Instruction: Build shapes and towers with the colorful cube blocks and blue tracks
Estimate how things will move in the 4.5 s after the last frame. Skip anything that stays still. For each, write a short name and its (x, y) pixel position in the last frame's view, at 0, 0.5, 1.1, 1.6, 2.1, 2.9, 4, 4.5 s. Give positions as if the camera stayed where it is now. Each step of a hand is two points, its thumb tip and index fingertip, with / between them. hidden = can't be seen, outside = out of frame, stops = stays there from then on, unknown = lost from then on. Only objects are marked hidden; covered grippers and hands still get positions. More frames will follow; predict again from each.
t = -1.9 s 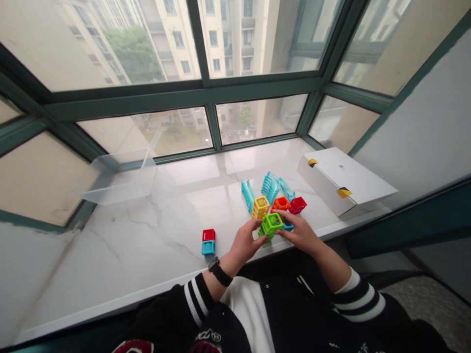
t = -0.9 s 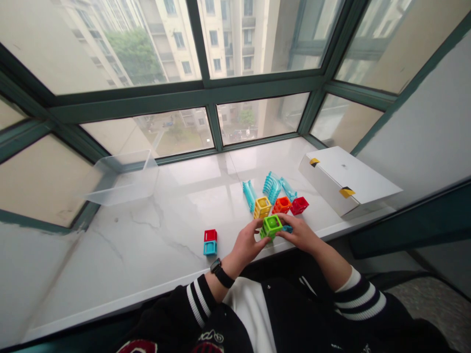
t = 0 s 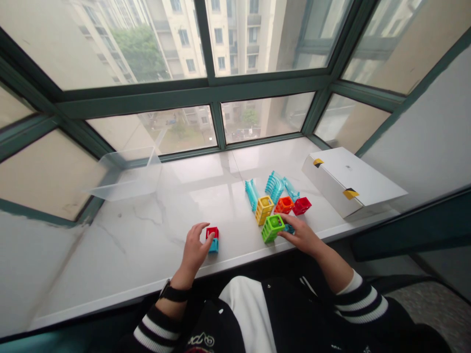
red cube block: (213, 232) (212, 234) (223, 236) (228, 238) (235, 235) (224, 231) (253, 229) (319, 197)
left hand: (212, 232)/(210, 225) (217, 241)/(207, 231) (219, 252)/(216, 229) (219, 244)/(218, 229) (218, 241)/(217, 229) (228, 238)/(221, 225) (242, 242)/(234, 224) (212, 247)/(210, 234)
right hand: (278, 232)/(275, 215) (287, 227)/(286, 206) (229, 246)/(228, 214) (231, 243)/(225, 224) (239, 242)/(235, 220) (227, 246)/(228, 220) (250, 241)/(251, 210) (311, 206)/(326, 184)

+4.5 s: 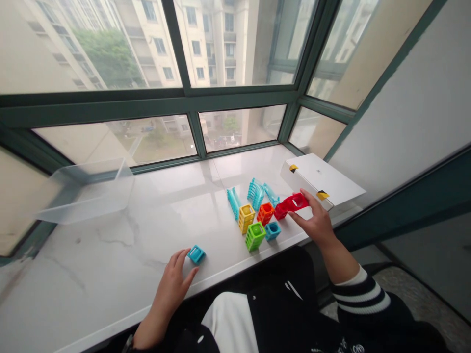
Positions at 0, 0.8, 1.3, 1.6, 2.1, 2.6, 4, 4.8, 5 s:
red cube block: (296, 202) (287, 204) stops
blue cube block: (197, 255) (206, 254) (206, 254) (207, 255) (207, 255) (207, 255) (212, 256) (230, 242) (267, 220)
left hand: (195, 265)/(192, 250) (207, 262)/(202, 250) (207, 262)/(202, 249) (207, 262)/(202, 249) (208, 262)/(202, 249) (208, 262)/(203, 249) (205, 258)/(212, 241) (215, 250)/(216, 235) (208, 243)/(209, 237)
right hand: (290, 211)/(301, 189) (282, 209)/(287, 196) (281, 210)/(284, 196) (281, 210)/(284, 196) (281, 211)/(284, 197) (281, 211)/(285, 198) (215, 265)/(206, 243) (231, 257)/(226, 220) (262, 231)/(265, 204)

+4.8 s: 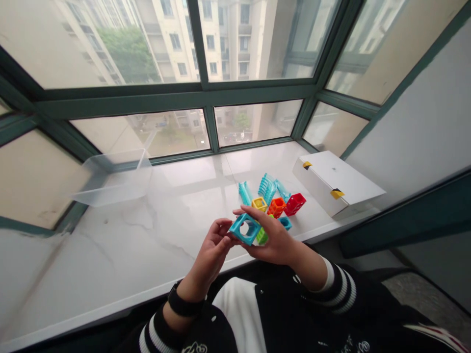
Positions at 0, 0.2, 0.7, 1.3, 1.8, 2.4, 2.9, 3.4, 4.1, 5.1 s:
blue cube block: (245, 228) (280, 212) (298, 217) (288, 219) stops
left hand: (229, 236)/(230, 223) (221, 231)/(221, 226) (220, 241)/(220, 232) (220, 242)/(221, 234) (220, 242)/(221, 234) (220, 241)/(221, 235) (220, 241)/(221, 235) (220, 241)/(222, 235) (219, 242)/(222, 235) (206, 249)/(209, 248)
right hand: (244, 243)/(241, 208) (275, 222)/(279, 196) (293, 225)/(299, 205) (285, 226)/(289, 209) (281, 229)/(286, 213) (282, 228)/(285, 215) (281, 229)/(284, 217) (280, 230)/(283, 218) (306, 219)/(300, 222) (291, 223)/(290, 221)

